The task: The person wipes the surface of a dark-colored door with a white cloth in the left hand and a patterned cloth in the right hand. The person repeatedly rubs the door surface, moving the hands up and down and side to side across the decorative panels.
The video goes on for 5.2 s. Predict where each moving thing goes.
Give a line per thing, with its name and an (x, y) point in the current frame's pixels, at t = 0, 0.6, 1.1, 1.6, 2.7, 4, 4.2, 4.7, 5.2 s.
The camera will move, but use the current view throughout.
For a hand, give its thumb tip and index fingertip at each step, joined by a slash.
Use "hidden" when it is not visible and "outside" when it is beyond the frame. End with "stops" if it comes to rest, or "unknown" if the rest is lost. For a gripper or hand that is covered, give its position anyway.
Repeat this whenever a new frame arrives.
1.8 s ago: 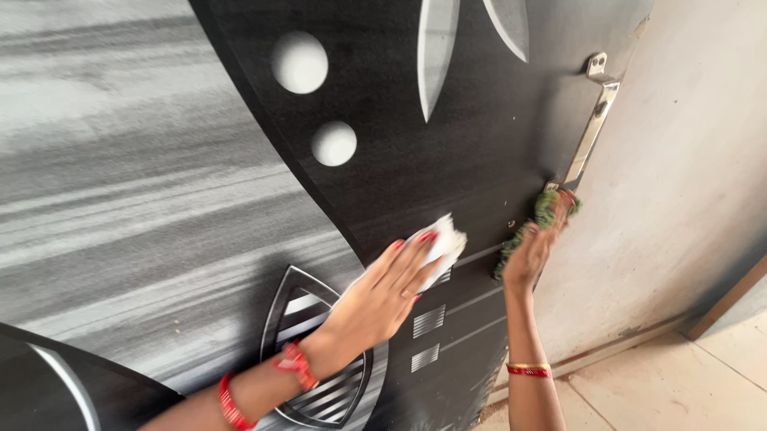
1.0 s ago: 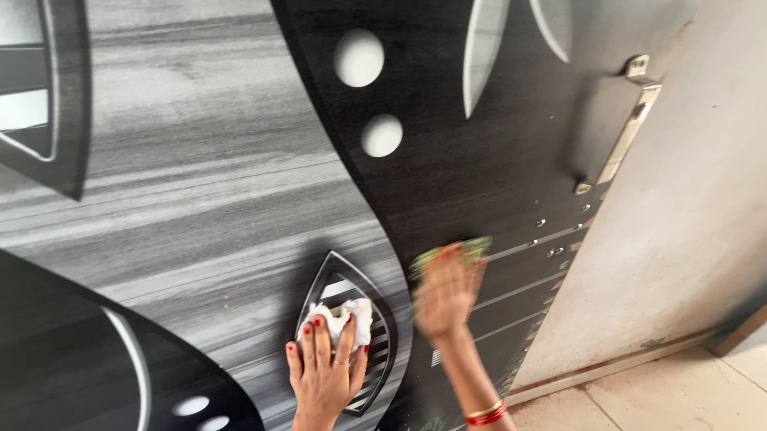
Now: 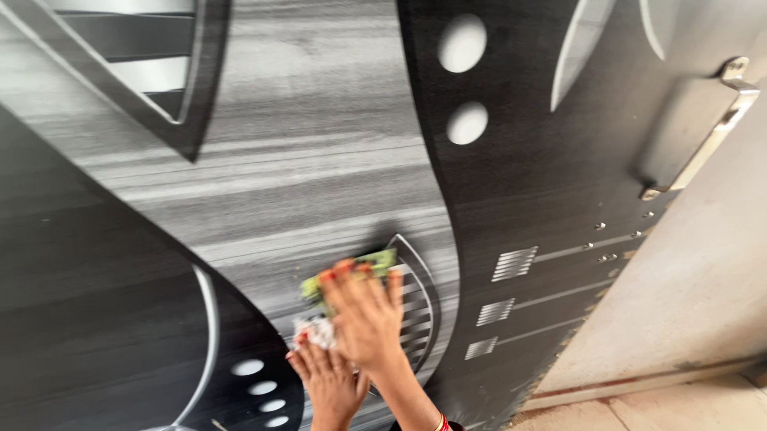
white cloth: (316, 334) (173, 337) (282, 344) (247, 377) (210, 377) (51, 367) (128, 362) outside outside
green patterned cloth: (348, 275) (342, 324) (454, 307) (220, 300) (202, 247) (310, 271) (113, 250) (165, 281) (253, 265)
left hand: (368, 363)/(329, 332) (240, 335)/(180, 317) (302, 355)/(292, 328) (291, 372)/(259, 354) (249, 378)/(203, 364) (114, 364)/(37, 347) (185, 366)/(125, 350) (28, 320)/outside outside
right hand: (331, 306)/(332, 267) (318, 347)/(324, 314) (436, 309)/(472, 281) (222, 325)/(188, 295) (180, 289)/(180, 239) (273, 287)/(319, 242) (102, 296)/(68, 247) (139, 322)/(131, 272) (215, 302)/(240, 245)

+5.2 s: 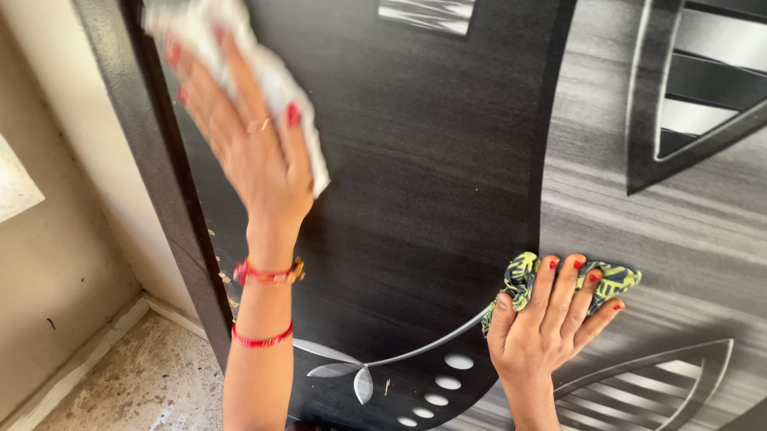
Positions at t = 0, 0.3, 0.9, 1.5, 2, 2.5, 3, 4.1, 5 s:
white cloth: (246, 78) (561, 73) (266, 214) (345, 284) (415, 232) (250, 132) (470, 245) (466, 306) (449, 311)
green patterned cloth: (557, 285) (564, 288) (574, 303) (462, 76) (488, 281) (746, 343) (613, 274) (721, 277) (590, 256)
left hand: (286, 98)/(223, 39) (538, 121)/(546, 36) (304, 229)/(254, 187) (372, 302)/(341, 267) (436, 265)/(424, 218) (284, 154)/(221, 104) (486, 278)/(490, 228) (470, 338)/(478, 300) (460, 337)/(459, 296)
right hand: (505, 296)/(550, 260) (510, 297)/(554, 264) (527, 307)/(585, 279) (431, 123)/(436, 47) (465, 313)/(449, 272) (712, 349)/(761, 316) (547, 297)/(591, 253) (620, 297)/(688, 254) (567, 305)/(559, 247)

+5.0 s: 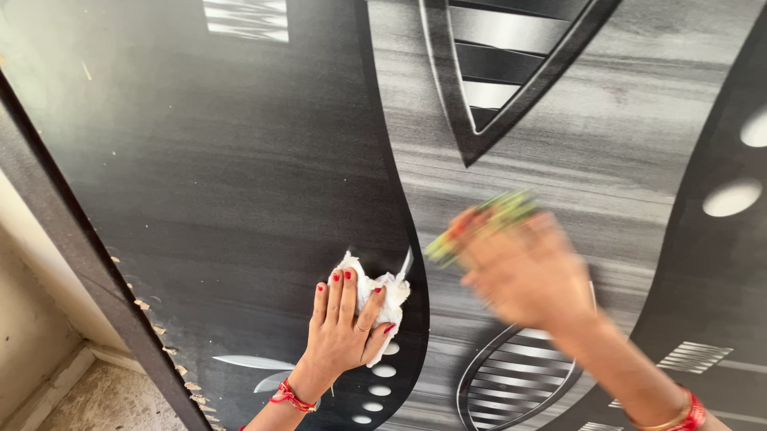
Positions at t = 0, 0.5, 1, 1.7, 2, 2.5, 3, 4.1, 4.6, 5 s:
white cloth: (373, 299) (466, 281) (454, 84) (446, 242) (409, 243) (374, 216) (436, 287) (460, 232) (446, 327) (261, 104)
green patterned cloth: (482, 225) (594, 270) (669, 327) (613, 166) (492, 216) (636, 127) (497, 308) (569, 298) (569, 297) (571, 291)
left hand: (388, 322)/(378, 284) (468, 321)/(477, 278) (471, 141)/(448, 59) (458, 281)/(455, 229) (431, 278)/(417, 227) (397, 248)/(373, 194) (439, 317)/(440, 278) (436, 280)/(467, 231) (429, 356)/(473, 331) (303, 162)/(263, 91)
right hand: (471, 273)/(456, 222) (536, 297)/(581, 254) (626, 333)/(667, 304) (580, 192)/(642, 138) (461, 239)/(452, 210) (565, 168)/(622, 101) (463, 331)/(467, 306) (535, 322)/(557, 287) (531, 318)/(557, 285) (533, 311)/(560, 279)

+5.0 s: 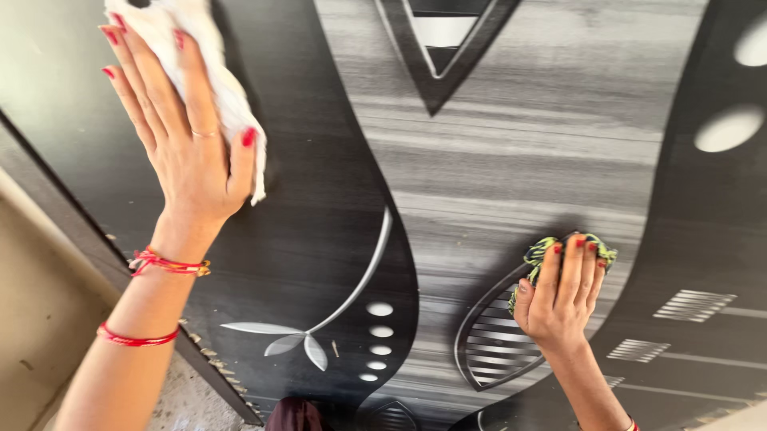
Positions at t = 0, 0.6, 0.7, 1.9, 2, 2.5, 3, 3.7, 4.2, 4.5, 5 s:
white cloth: (204, 72) (128, 89) (21, 113) (171, 248) (210, 263) (375, 306) (368, 288) (362, 284) (355, 291) (359, 292) (371, 244)
green patterned cloth: (566, 256) (426, 247) (418, 234) (320, 185) (276, 151) (122, 241) outside (166, 116) (363, 18) (390, 228) (478, 170)
left hand: (262, 134)/(204, 56) (195, 143)/(114, 72) (109, 142)/outside (211, 257)/(145, 237) (249, 269)/(188, 250) (383, 292)/(344, 262) (396, 297)/(360, 268) (393, 297)/(347, 270) (390, 303)/(339, 281) (393, 305)/(343, 282) (403, 269)/(366, 227)
right hand: (525, 279)/(555, 243) (399, 275)/(407, 239) (381, 264)/(402, 225) (277, 224)/(305, 167) (234, 195)/(242, 131) (147, 278)/(93, 257) outside (206, 194)/(124, 151) (339, 120)/(293, 47) (384, 274)/(335, 249) (454, 222)/(427, 181)

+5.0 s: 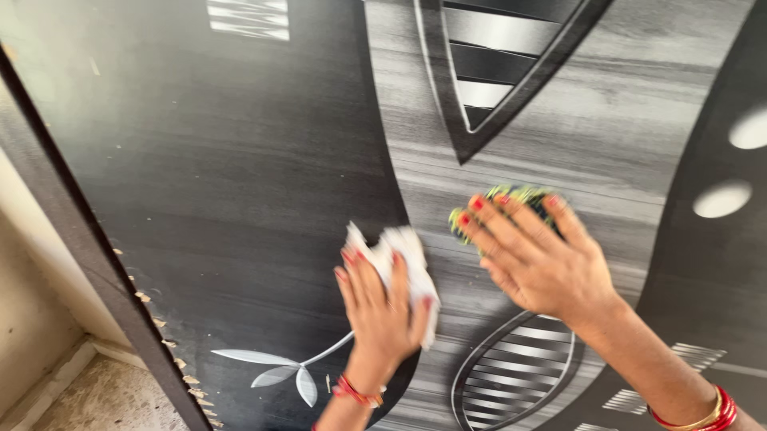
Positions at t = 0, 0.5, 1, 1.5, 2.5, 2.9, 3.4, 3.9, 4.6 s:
white cloth: (398, 269) (466, 192) (226, 221) (359, 283) (577, 111) outside (442, 239) (374, 307) (359, 309)
green patterned cloth: (506, 211) (546, 218) (577, 230) (461, 177) (709, 270) (715, 293) (713, 354) (566, 195) (532, 274)
left hand: (425, 295)/(396, 254) (462, 240)/(471, 181) (273, 241)/(216, 201) (384, 308)/(354, 268) (562, 194)/(585, 105) (719, 259)/outside (454, 279)/(445, 225) (399, 329)/(370, 294) (386, 329)/(356, 295)
right hand: (480, 254)/(461, 217) (504, 259)/(494, 220) (520, 266)/(545, 219) (420, 228)/(426, 176) (657, 285)/(717, 244) (676, 300)/(729, 267) (689, 353)/(748, 337) (507, 221)/(548, 177) (486, 294)/(517, 256)

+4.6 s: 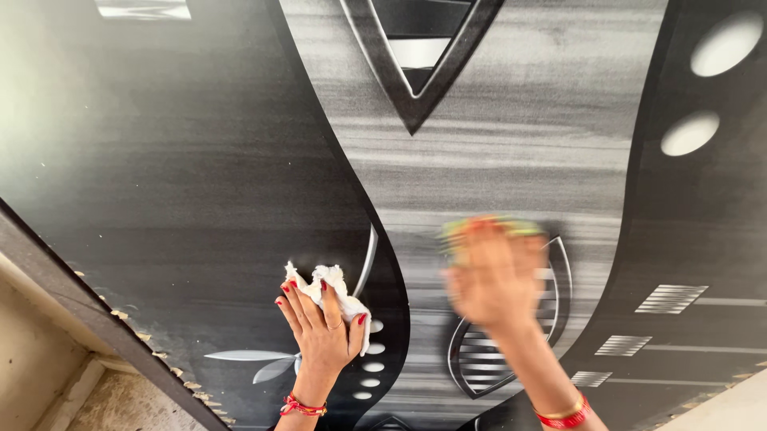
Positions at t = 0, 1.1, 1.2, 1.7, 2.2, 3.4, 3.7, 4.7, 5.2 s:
white cloth: (328, 297) (560, 169) (654, 219) (711, 76) (701, 274) outside outside outside outside
green patterned cloth: (491, 236) (625, 292) (629, 285) (674, 307) (694, 307) outside outside outside outside
left hand: (360, 312)/(322, 283) (554, 232)/(559, 170) (605, 260)/(658, 215) (703, 108)/(723, 15) (649, 310)/(716, 273) (762, 215)/outside outside outside outside
right hand: (449, 264)/(474, 220) (593, 299)/(643, 279) (597, 295)/(645, 276) (657, 309)/(708, 292) (677, 305)/(731, 289) outside outside outside outside

